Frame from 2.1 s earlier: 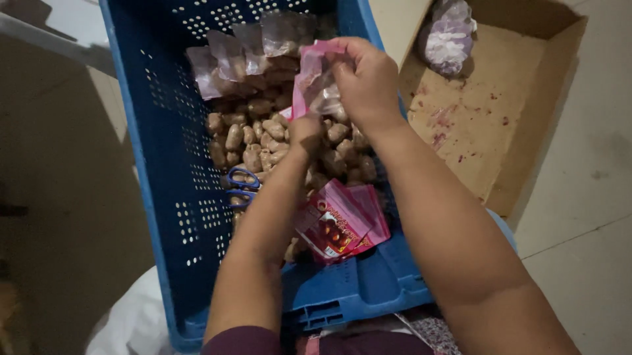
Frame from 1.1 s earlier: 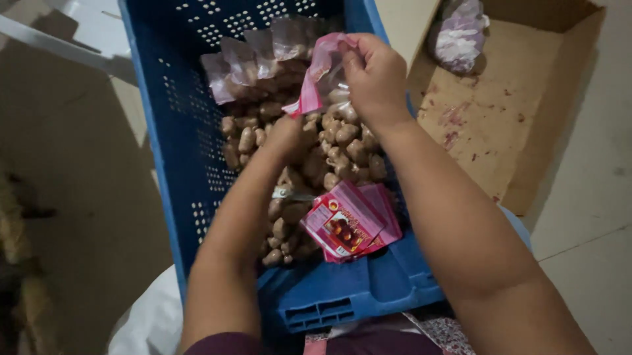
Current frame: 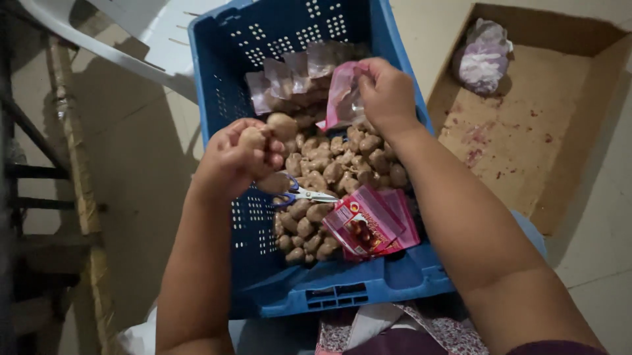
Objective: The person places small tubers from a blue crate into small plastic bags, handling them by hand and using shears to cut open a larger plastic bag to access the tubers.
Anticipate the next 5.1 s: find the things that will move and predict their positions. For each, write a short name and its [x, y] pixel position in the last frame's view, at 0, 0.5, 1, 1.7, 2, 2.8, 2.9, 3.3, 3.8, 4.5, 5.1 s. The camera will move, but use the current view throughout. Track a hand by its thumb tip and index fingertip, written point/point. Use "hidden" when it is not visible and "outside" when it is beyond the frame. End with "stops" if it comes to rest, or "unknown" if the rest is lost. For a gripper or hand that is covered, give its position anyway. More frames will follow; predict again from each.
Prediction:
pink and clear plastic bag: [343, 97] [328, 115] [327, 105] [328, 111] [320, 119] [323, 121] [321, 116] [287, 113] [294, 108] [307, 110] [313, 116]
handful of small brown tubers: [269, 146] [280, 117] [305, 134] [309, 140] [323, 135] [302, 121] [299, 119] [287, 111] [297, 108] [311, 109] [317, 111]
left hand: [266, 150]/[265, 134] [272, 137]/[275, 101] [310, 150]/[308, 123] [320, 148]/[312, 130] [321, 139]/[318, 133] [331, 148]/[321, 136] [320, 146]/[315, 131] [302, 128]/[283, 107] [294, 130]/[291, 115] [313, 133]/[298, 116] [305, 139]/[307, 119]
right hand: [357, 70]/[356, 66] [335, 97]/[335, 90] [332, 105]/[327, 98] [317, 122]/[324, 117] [327, 116]/[332, 113] [315, 130]/[316, 127] [312, 135]/[309, 125] [303, 113]/[293, 90] [307, 140]/[316, 120] [303, 136]/[308, 123] [309, 142]/[314, 121]

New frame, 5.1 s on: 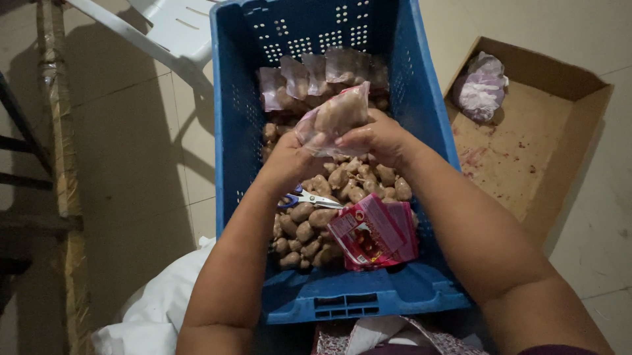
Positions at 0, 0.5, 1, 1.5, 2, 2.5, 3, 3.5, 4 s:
pink and clear plastic bag: [334, 119] [331, 115] [342, 117] [336, 116] [340, 112] [347, 113] [343, 110] stops
handful of small brown tubers: [338, 115] [333, 113] [343, 113] [342, 119] [341, 111] [349, 105] [342, 114] stops
left hand: [325, 142]/[328, 122] [313, 119]/[309, 122] [338, 170]/[331, 131] [338, 153]/[327, 138] [342, 141]/[342, 136] [326, 152]/[323, 123] [317, 146]/[324, 126] [295, 134]/[306, 136] [299, 111]/[308, 106]
right hand: [325, 146]/[330, 125] [308, 133]/[327, 131] [335, 135]/[335, 117] [342, 95]/[329, 117] [323, 118]/[330, 131] [331, 131]/[333, 117] [352, 92]/[330, 109] [354, 89]/[338, 108] [353, 85]/[330, 112]

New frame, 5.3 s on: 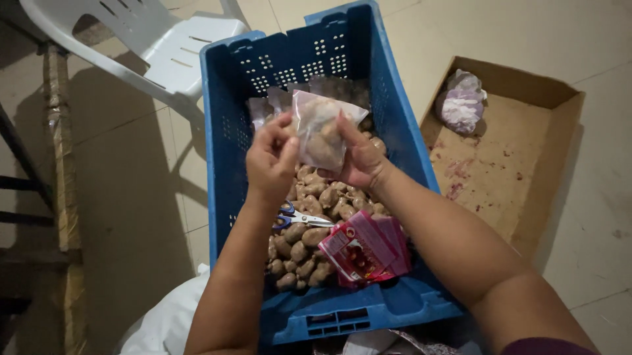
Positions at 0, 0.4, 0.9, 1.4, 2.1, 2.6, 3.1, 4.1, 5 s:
pink and clear plastic bag: [322, 129] [317, 137] [319, 133] [316, 135] [326, 132] [318, 133] [316, 141] [305, 147] [314, 141]
handful of small brown tubers: [324, 133] [317, 139] [320, 136] [318, 138] [327, 134] [319, 133] [317, 141] [305, 149] [317, 142]
left hand: [297, 142]/[293, 145] [289, 138]/[286, 143] [289, 138]/[280, 125] [287, 140]/[290, 137] [307, 147]/[298, 151] [291, 141]/[279, 125] [279, 128]/[274, 136] [271, 128]/[278, 131] [320, 133]/[310, 139]
right hand: [338, 110]/[314, 132] [326, 123]/[316, 142] [341, 103]/[313, 130] [336, 105]/[312, 133] [354, 105]/[307, 122] [313, 145]/[300, 140] [316, 159]/[300, 142] [300, 181]/[302, 177] [293, 177]/[302, 173]

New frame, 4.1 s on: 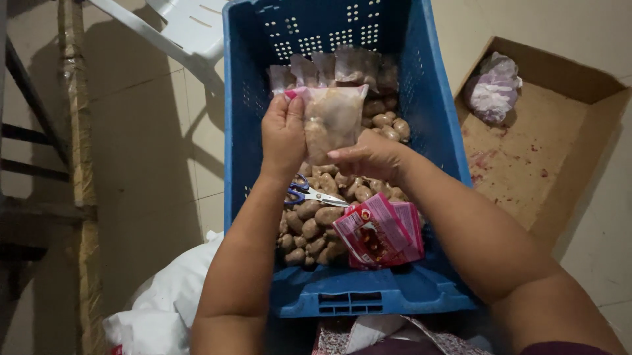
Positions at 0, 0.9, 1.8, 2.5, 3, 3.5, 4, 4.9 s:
pink and clear plastic bag: [331, 120] [341, 115] [345, 126] [336, 129] [349, 127] [338, 140] [341, 114] [343, 138]
handful of small brown tubers: [331, 123] [344, 117] [346, 129] [337, 133] [349, 129] [338, 144] [343, 119] [343, 141]
left hand: [296, 97]/[304, 100] [350, 106]/[337, 113] [327, 113]/[316, 125] [328, 99]/[328, 112] [323, 110]/[324, 118] [311, 105]/[312, 113] [315, 123]/[312, 119] [324, 113]/[325, 125]
right hand: [322, 156]/[324, 152] [315, 151]/[324, 149] [340, 114]/[330, 113] [370, 83]/[329, 104] [330, 120]/[333, 129] [338, 105]/[321, 120] [377, 85]/[344, 95] [356, 103]/[334, 113]

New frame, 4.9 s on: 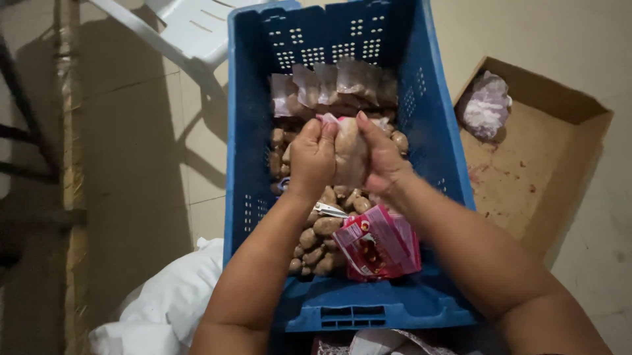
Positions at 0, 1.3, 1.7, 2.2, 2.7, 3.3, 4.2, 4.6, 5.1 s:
pink and clear plastic bag: [348, 150] [348, 135] [356, 139] [339, 112] [346, 137] [319, 137] [333, 85] stops
handful of small brown tubers: [348, 153] [349, 146] [357, 148] [340, 123] [347, 142] [321, 140] [335, 89] stops
left hand: [330, 124]/[330, 136] [344, 124]/[337, 123] [338, 125]/[336, 128] [302, 104]/[315, 105] [328, 115]/[322, 132] [295, 115]/[297, 122] [312, 64]/[297, 57] [377, 215]/[367, 201] [365, 229]/[356, 229]
right hand: [363, 116]/[339, 125] [356, 108]/[359, 120] [373, 100]/[366, 119] [359, 108]/[332, 105] [352, 111]/[341, 117] [333, 142]/[359, 103] [437, 87]/[446, 71] [392, 91]/[394, 85] [364, 117]/[363, 112]

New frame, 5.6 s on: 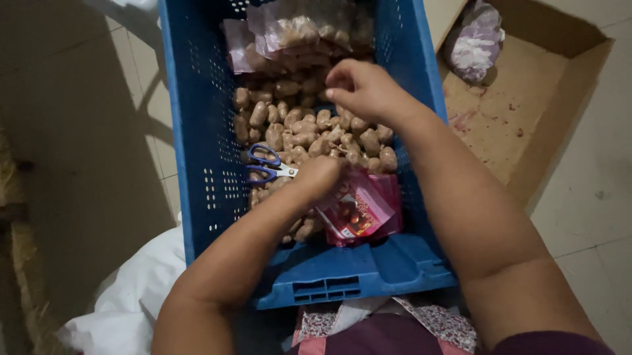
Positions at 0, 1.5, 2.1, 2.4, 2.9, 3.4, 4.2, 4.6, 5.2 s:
pink and clear plastic bag: [352, 204] [314, 94] [344, 99] [346, 95] [343, 86] [350, 66] [357, 68] [357, 71] [348, 67]
left hand: [338, 175]/[345, 173] [294, 98]/[289, 101] [329, 144]/[328, 132] [330, 160]/[328, 156] [299, 139]/[303, 136] [277, 113]/[269, 109] [319, 137]/[317, 126] [333, 144]/[332, 134] [254, 96]/[256, 107]
right hand: [328, 93]/[328, 83] [337, 73]/[338, 73] [345, 67]/[339, 58] [341, 61]/[339, 56] [342, 52]/[338, 49] [364, 31]/[358, 27] [369, 38]/[363, 31] [366, 39]/[360, 34] [358, 34]/[353, 30]

